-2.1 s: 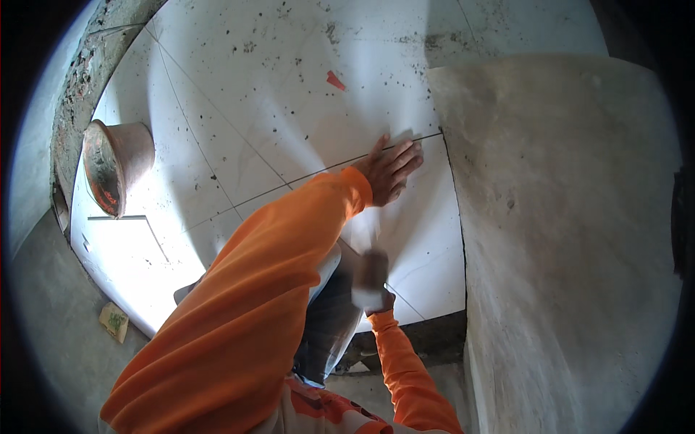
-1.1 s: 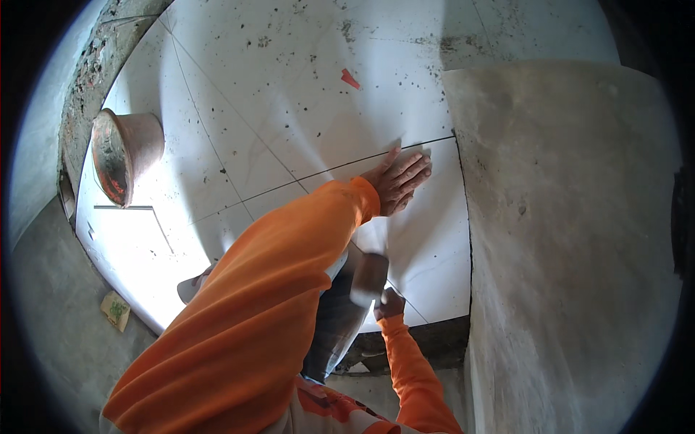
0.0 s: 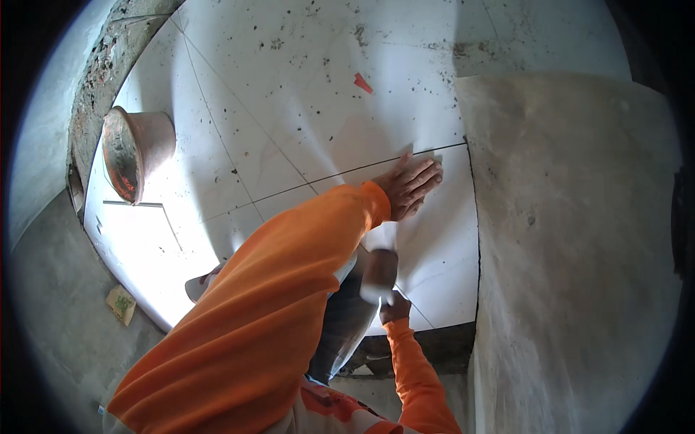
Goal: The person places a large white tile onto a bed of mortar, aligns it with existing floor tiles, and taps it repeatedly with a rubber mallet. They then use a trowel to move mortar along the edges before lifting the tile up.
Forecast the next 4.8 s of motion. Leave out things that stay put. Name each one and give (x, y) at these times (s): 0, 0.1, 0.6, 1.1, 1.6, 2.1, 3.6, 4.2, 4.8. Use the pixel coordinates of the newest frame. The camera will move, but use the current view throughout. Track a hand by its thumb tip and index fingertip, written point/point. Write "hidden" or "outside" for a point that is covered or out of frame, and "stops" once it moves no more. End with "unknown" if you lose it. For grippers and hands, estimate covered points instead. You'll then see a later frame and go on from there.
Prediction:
rubber mallet with wooden handle: (379, 276) (385, 316) (386, 289) (383, 273) (384, 268) (381, 277) (379, 283) (399, 282) (415, 269)
right hand: (376, 299)/(385, 299) (376, 301)/(380, 302) (379, 299)/(385, 297) (384, 294)/(387, 296) (382, 298)/(390, 299) (383, 295)/(391, 298) (382, 290)/(385, 295) (381, 295)/(387, 292) (396, 287)/(398, 292)

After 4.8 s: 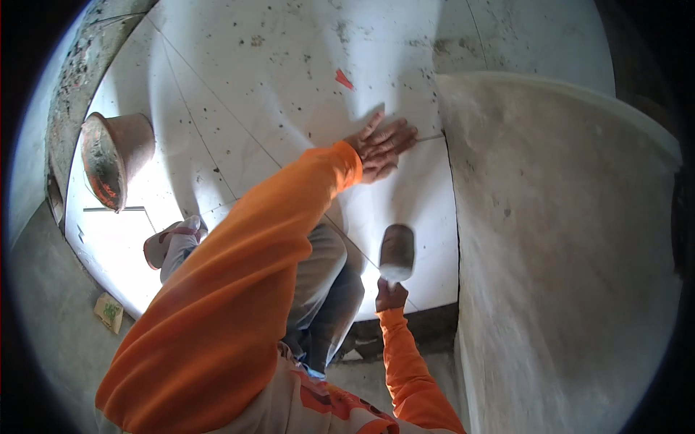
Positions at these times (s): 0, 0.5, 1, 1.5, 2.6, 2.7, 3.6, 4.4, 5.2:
rubber mallet with wooden handle: (396, 254) (411, 233) (412, 270) (406, 297) (343, 339) (320, 340) (289, 339) stops
large white tile: (380, 219) (380, 219) (380, 219) (380, 219) (380, 219) (380, 219) (388, 223) (395, 229) (380, 277)
left hand: (395, 166)/(411, 139) (399, 155)/(418, 129) (402, 141)/(425, 121) (370, 221)/(394, 207) (280, 172)/(309, 165) (280, 172)/(304, 167) (268, 162)/(277, 144) (264, 239)/(299, 242) (284, 321)/(301, 341)
right hand: (381, 273)/(382, 277) (385, 258)/(381, 265) (378, 283)/(379, 281) (360, 291)/(358, 284) (307, 328)/(305, 326) (286, 331)/(280, 330) (369, 303)/(357, 303) (378, 313)/(369, 306) (362, 374)/(373, 357)

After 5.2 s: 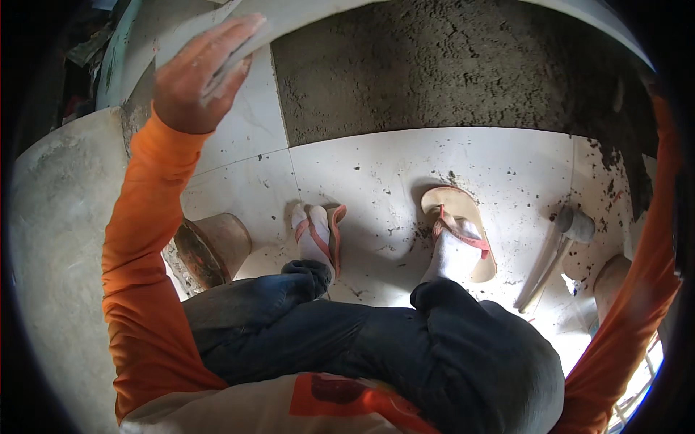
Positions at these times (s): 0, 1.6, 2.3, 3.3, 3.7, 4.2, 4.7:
large white tile: (424, 2) outside hidden outside (199, 32) (177, 96) (165, 100)

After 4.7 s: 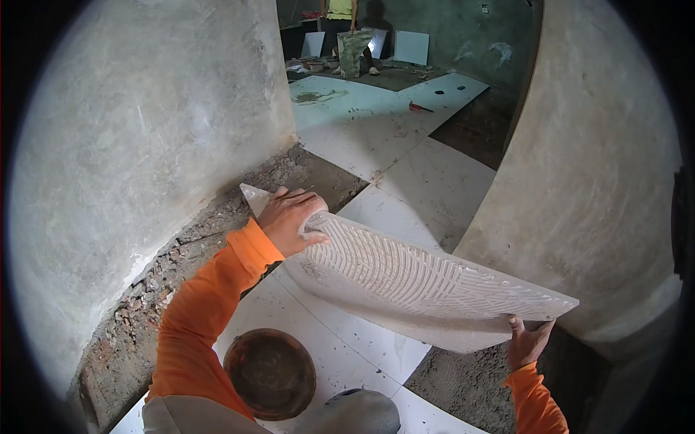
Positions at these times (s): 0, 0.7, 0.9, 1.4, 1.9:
large white tile: (402, 284) (462, 315) (478, 303) (431, 318) (423, 311)
left hand: (329, 241)/(320, 216) (520, 260)/(499, 262) (499, 234)/(488, 236) (445, 214)/(430, 209) (429, 192)/(412, 198)
right hand: (510, 318)/(548, 300) (518, 330)/(531, 311) (544, 347)/(544, 346) outside outside

